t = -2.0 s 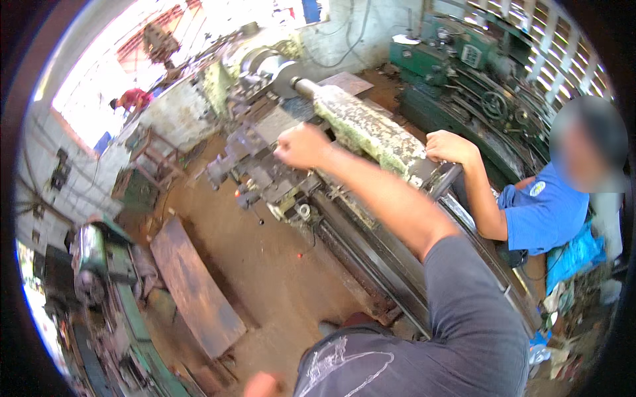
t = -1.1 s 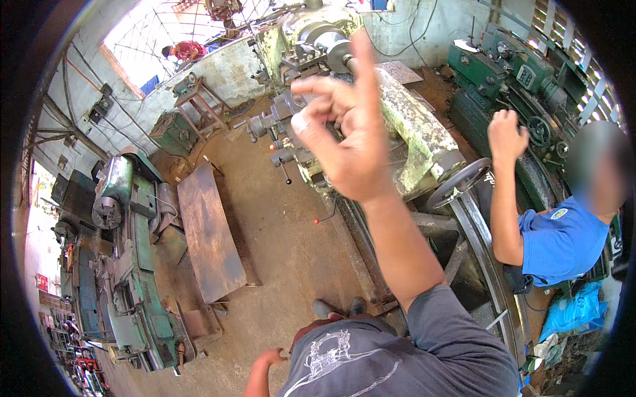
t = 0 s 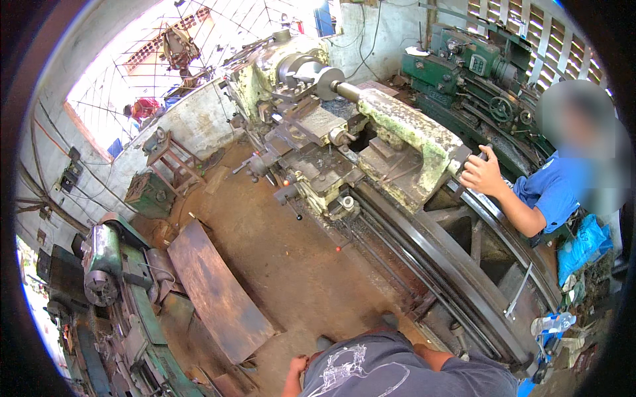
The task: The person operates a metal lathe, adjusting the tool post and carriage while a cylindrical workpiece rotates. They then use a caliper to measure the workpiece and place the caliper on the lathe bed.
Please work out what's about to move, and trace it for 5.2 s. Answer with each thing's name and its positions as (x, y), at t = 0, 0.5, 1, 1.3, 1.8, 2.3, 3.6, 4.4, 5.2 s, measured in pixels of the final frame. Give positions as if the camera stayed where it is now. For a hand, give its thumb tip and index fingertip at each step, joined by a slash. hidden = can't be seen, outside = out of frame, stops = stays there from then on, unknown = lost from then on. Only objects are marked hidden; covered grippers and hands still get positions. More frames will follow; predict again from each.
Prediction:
left hand: (309, 356)/(307, 357) (279, 355)/(280, 355) (273, 332)/(274, 333) (268, 335)/(270, 336) (233, 277)/(235, 281) (228, 214)/(230, 219) (259, 177)/(258, 171) (260, 180)/(256, 168) (261, 182)/(254, 163)
right hand: (405, 347)/(409, 347) (383, 336)/(384, 336) (374, 301)/(373, 299) (377, 308)/(377, 307) (369, 319)/(372, 320) (343, 306)/(345, 306) (328, 290)/(331, 295) (302, 238)/(303, 241) (305, 232)/(300, 232)

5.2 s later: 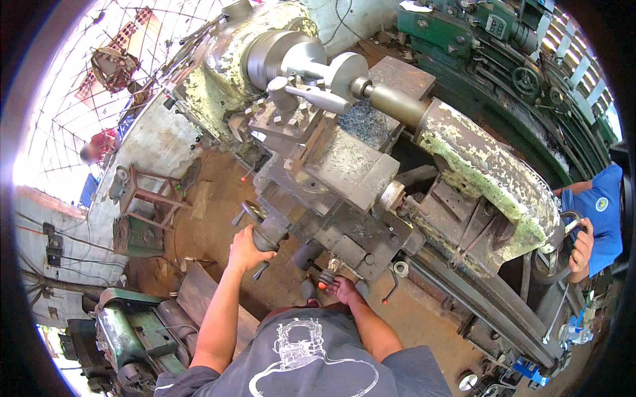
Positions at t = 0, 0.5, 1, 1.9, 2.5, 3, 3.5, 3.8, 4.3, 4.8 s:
right hand: (334, 276)/(328, 276) (337, 275)/(330, 277) (336, 276)/(329, 277) (337, 276)/(331, 280) (342, 299)/(344, 303) (352, 317)/(360, 316) (357, 321)/(363, 323) stops

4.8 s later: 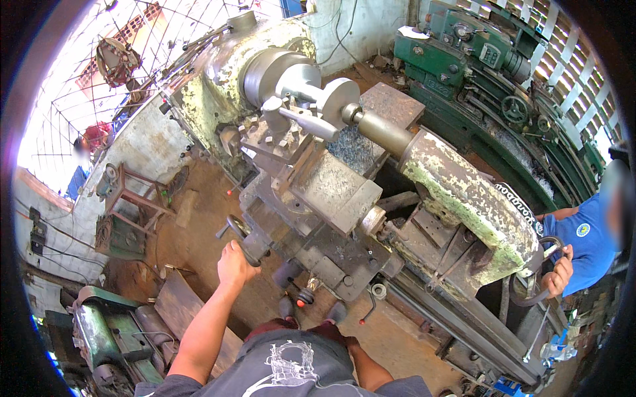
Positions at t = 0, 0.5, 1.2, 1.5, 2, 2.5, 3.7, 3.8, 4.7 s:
right hand: (335, 338)/(339, 341) (366, 357)/(357, 307) (333, 345)/(336, 342) (353, 338)/(350, 339) (339, 343)/(343, 345) (340, 342)/(341, 344) (339, 340)/(340, 343) (339, 343)/(343, 345) (335, 344)/(338, 346)

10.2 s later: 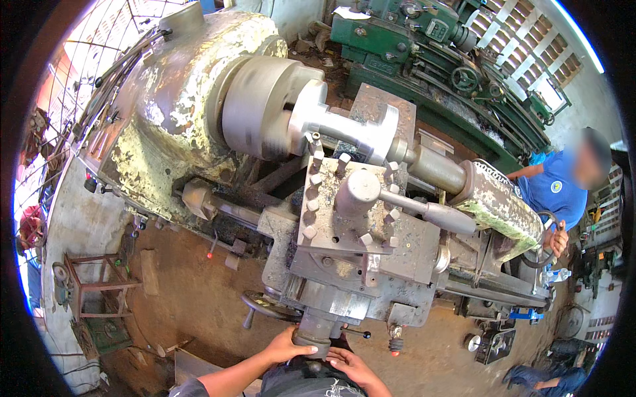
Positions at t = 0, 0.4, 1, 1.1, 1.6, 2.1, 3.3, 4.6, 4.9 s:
cross-slide handwheel with crank: (311, 340) (310, 341) (307, 341) (307, 341) (308, 340) (308, 339) (302, 334) (283, 330) (282, 332)
left hand: (316, 350)/(304, 329) (313, 349)/(311, 333) (311, 348)/(305, 332) (311, 347)/(305, 333) (312, 347)/(304, 330) (312, 346)/(301, 328) (301, 347)/(298, 342) (300, 352)/(302, 352) (292, 345)/(289, 344)
right hand: (330, 362)/(329, 350) (308, 355)/(310, 337) (305, 354)/(306, 338) (306, 355)/(306, 339) (307, 354)/(304, 338) (307, 353)/(305, 337) (375, 345)/(383, 335) (363, 339)/(368, 332) (359, 339)/(362, 332)

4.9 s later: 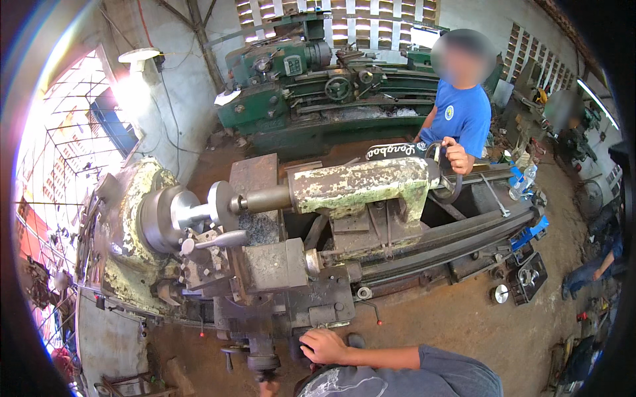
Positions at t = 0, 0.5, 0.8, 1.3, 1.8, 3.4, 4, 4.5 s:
cross-slide handwheel with crank: (263, 367) (268, 365) (270, 364) (268, 366) (266, 369) hidden (263, 356) (269, 355)
left hand: (275, 375)/(276, 376) (284, 383)/(287, 383) (288, 378)/(291, 378) (276, 381)/(278, 384) (278, 380)/(277, 379) (237, 347)/(238, 348) (277, 359)/(246, 356) (282, 356)/(251, 353)
right hand: (304, 348)/(304, 342) (437, 217)/(453, 194) (309, 365)/(291, 353) (304, 355)/(309, 351) (305, 357)/(308, 353) (300, 354)/(297, 347) (377, 319)/(378, 314) (378, 312)/(380, 313)

